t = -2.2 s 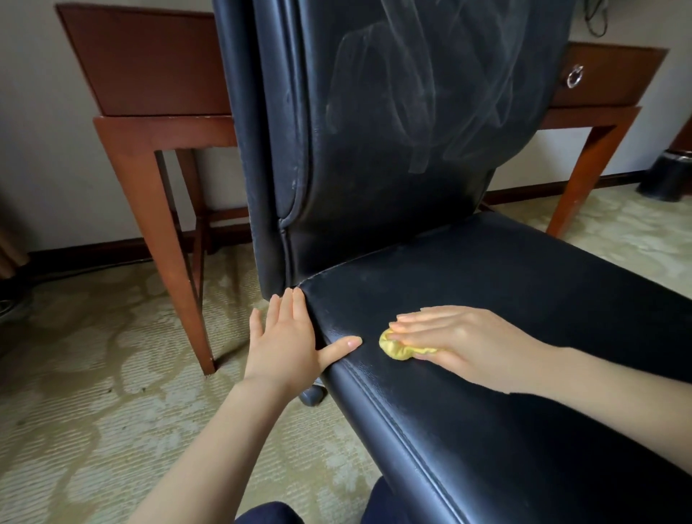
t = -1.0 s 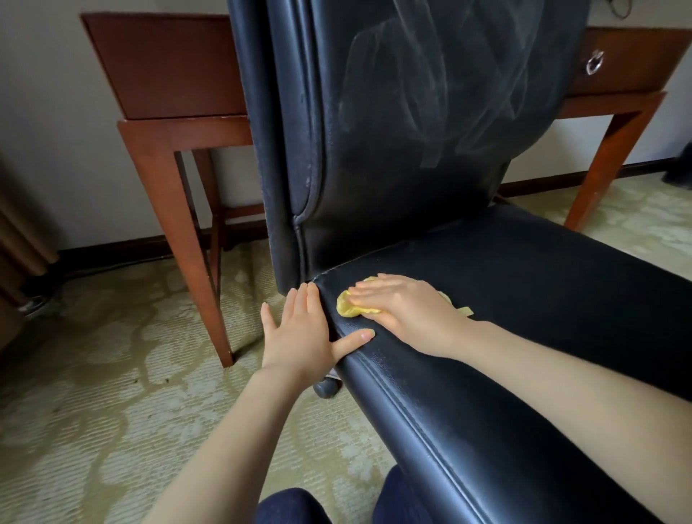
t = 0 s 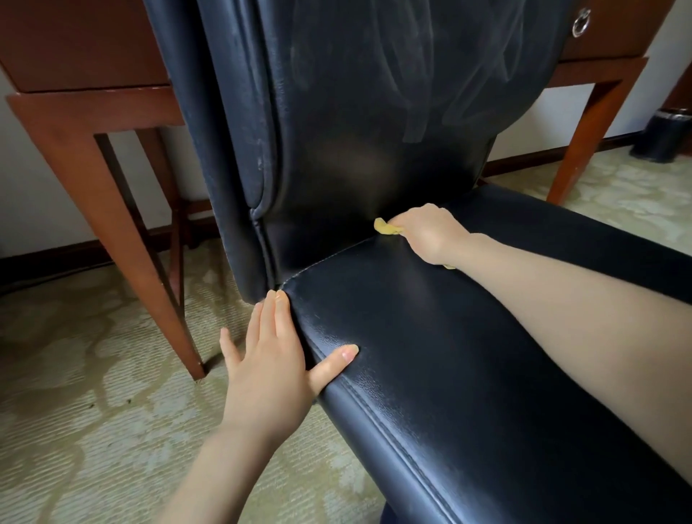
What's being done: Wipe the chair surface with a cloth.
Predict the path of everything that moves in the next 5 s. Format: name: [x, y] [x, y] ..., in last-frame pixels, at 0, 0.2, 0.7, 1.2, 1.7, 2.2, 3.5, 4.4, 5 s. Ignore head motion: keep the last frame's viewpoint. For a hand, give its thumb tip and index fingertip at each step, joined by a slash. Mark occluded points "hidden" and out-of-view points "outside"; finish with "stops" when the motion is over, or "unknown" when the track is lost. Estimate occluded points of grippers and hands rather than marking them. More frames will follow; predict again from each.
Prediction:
yellow cloth: [396, 228] [391, 231] [411, 347] [442, 422] [436, 216] [407, 222] outside outside [540, 342]
black leather office chair: [411, 232] [411, 232] [411, 232] [411, 232] [411, 232] [411, 232] [431, 252] [420, 248] [415, 240]
left hand: [352, 354]/[280, 283] [352, 348]/[283, 284] [353, 345]/[280, 288] [358, 348]/[279, 295] [374, 325]/[293, 324] [366, 315]/[296, 332] [328, 477]/[322, 385] [305, 484]/[311, 368] [416, 434]/[352, 363]
right hand: [397, 224]/[386, 230] [404, 230]/[387, 235] [415, 365]/[386, 345] [447, 417]/[416, 402] [433, 210]/[436, 218] [419, 221]/[407, 221] outside outside [554, 347]/[519, 327]

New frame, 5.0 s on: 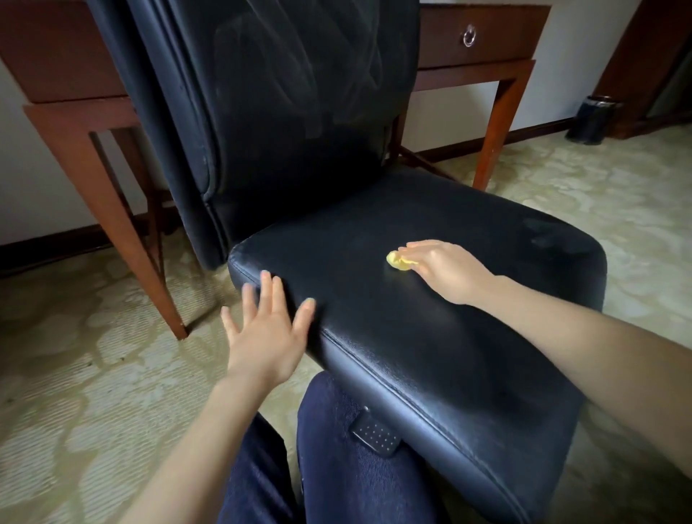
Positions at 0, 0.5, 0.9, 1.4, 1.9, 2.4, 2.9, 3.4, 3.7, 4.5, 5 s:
yellow cloth: [404, 261] [416, 250] [444, 353] [466, 416] [346, 234] [317, 16] hidden hidden hidden hidden hidden
black leather office chair: [351, 211] [349, 195] stops
left hand: [308, 300]/[279, 274] [392, 367]/[313, 286] [388, 371]/[313, 287] [379, 365]/[311, 281] [298, 201]/[313, 203] [265, 9]/[268, 19] unknown
right hand: [410, 262]/[394, 254] [422, 250]/[413, 232] [437, 357]/[420, 342] [447, 383]/[447, 415] [342, 193]/[320, 198] outside outside unknown

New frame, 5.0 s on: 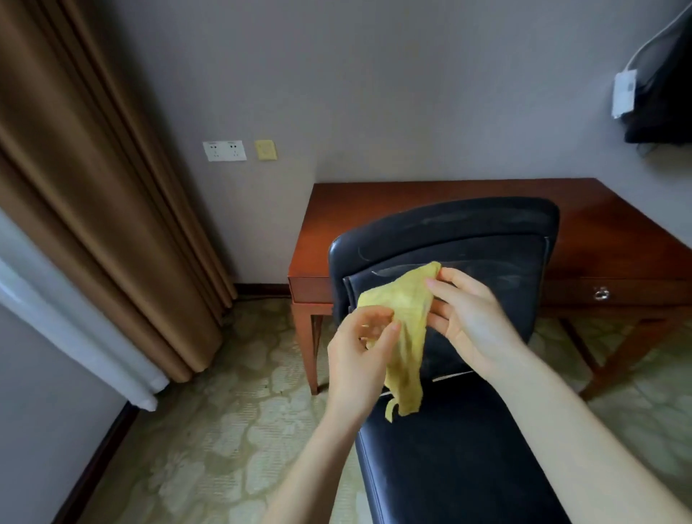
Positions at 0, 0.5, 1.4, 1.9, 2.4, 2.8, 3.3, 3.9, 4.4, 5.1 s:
yellow cloth: [402, 324] [393, 320] [419, 365] [451, 374] [485, 249] [462, 209] [376, 240] [519, 209] [424, 217] [433, 220]
black leather office chair: [449, 362] [449, 362] [449, 362] [449, 362] [449, 362] [452, 369] [477, 376] [445, 358] [431, 348] [431, 352]
left hand: [393, 321]/[395, 315] [362, 316]/[367, 309] [382, 339]/[377, 326] [412, 355]/[400, 335] [373, 293]/[344, 236] [358, 282]/[351, 225] [356, 258]/[355, 226] [368, 280]/[352, 222] [351, 299]/[331, 234] [358, 278]/[330, 231]
right hand: [423, 279]/[411, 273] [405, 319]/[414, 270] [442, 314]/[433, 317] [466, 352]/[438, 356] [493, 229]/[490, 228] [438, 208]/[445, 191] [356, 252]/[360, 231] [498, 206]/[506, 196] [395, 220]/[388, 202] [422, 243]/[410, 217]

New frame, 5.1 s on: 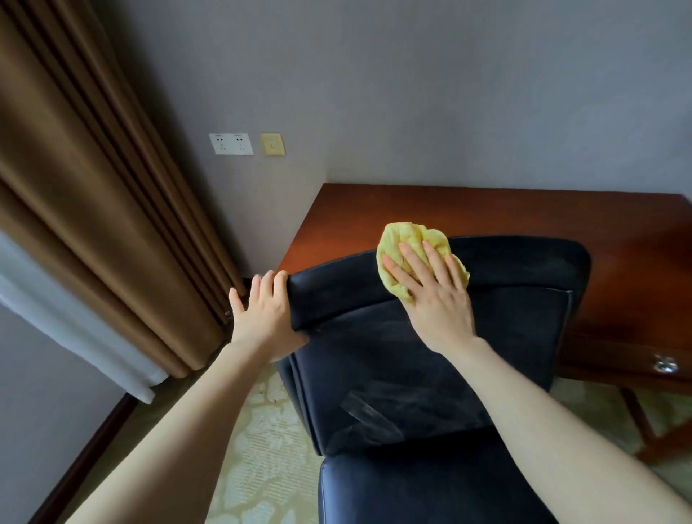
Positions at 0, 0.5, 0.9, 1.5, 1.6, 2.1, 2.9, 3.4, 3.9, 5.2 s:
yellow cloth: [419, 263] [571, 271] [497, 264] [447, 274] [480, 275] [573, 273] [383, 302] [565, 269] [496, 252] [459, 294]
black leather office chair: [432, 394] [418, 393] [402, 383] [406, 384] [406, 382] [413, 382] [406, 389] [406, 381] [416, 387] [452, 391]
left hand: [310, 331]/[282, 267] [340, 348]/[322, 249] [342, 346]/[319, 249] [344, 344]/[321, 249] [344, 344]/[320, 247] [349, 342]/[322, 247] [335, 345]/[317, 250] [340, 346]/[318, 247] [336, 329]/[323, 254] [400, 362]/[382, 298]
right hand: [401, 292]/[389, 256] [566, 245]/[595, 241] [459, 262]/[494, 234] [435, 311]/[423, 268] [464, 315]/[456, 267] [552, 254]/[591, 249] [382, 340]/[356, 302] [538, 268]/[580, 237] [452, 241]/[472, 224] [444, 324]/[424, 291]

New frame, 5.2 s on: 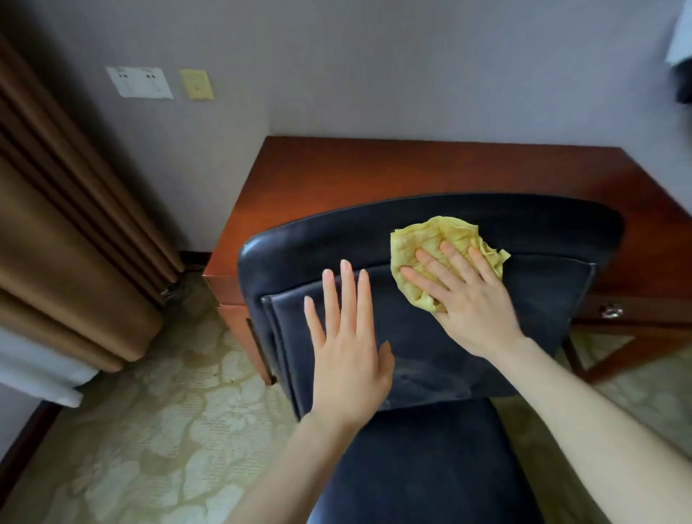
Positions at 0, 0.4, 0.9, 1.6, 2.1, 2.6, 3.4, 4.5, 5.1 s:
yellow cloth: [443, 261] [542, 262] [532, 265] [517, 257] [554, 215] [535, 244] [413, 269] [441, 233] [457, 321]
black leather office chair: [427, 362] [419, 352] [427, 363] [429, 396] [429, 396] [429, 396] [387, 370] [410, 380] [408, 375]
left hand: [381, 346]/[357, 273] [473, 321]/[447, 261] [456, 381]/[419, 316] [491, 449]/[441, 393] [594, 499]/[518, 455] [555, 503]/[498, 454] [388, 370]/[333, 327] [448, 382]/[401, 353] [455, 370]/[408, 341]
right hand: [427, 297]/[404, 261] [534, 310]/[519, 261] [508, 288]/[498, 251] [563, 255]/[527, 246] [548, 246]/[534, 212] [536, 292]/[503, 272] [434, 294]/[399, 296] [458, 246]/[428, 254] [470, 346]/[443, 356]

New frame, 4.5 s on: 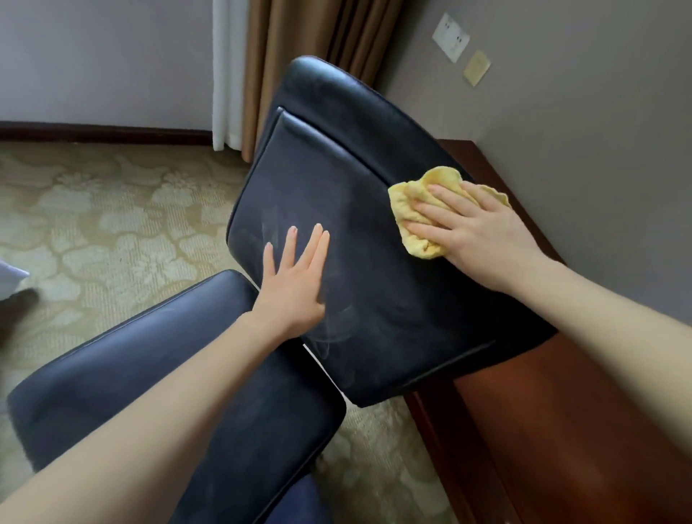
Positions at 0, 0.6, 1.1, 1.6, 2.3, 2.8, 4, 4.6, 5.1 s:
yellow cloth: [441, 211] [379, 293] [460, 323] [383, 154] [324, 252] [413, 312] [245, 166] [365, 287] [338, 144]
black leather office chair: [314, 303] [318, 307] [317, 297] [319, 299] [318, 298] [313, 303] [303, 289] [313, 300] [310, 295]
left hand: [318, 287]/[321, 225] [330, 285]/[332, 225] [344, 286]/[369, 226] [357, 292]/[369, 223] [277, 285]/[278, 231] [319, 270]/[333, 205] [214, 267]/[207, 214] [306, 246]/[301, 198] [321, 240]/[304, 198]
right hand: [438, 229]/[418, 218] [364, 320]/[341, 290] [473, 334]/[443, 312] [384, 180]/[366, 157] [318, 279]/[294, 252] [419, 323]/[389, 304] [240, 188]/[210, 165] [368, 298]/[351, 285] [340, 174]/[320, 156]

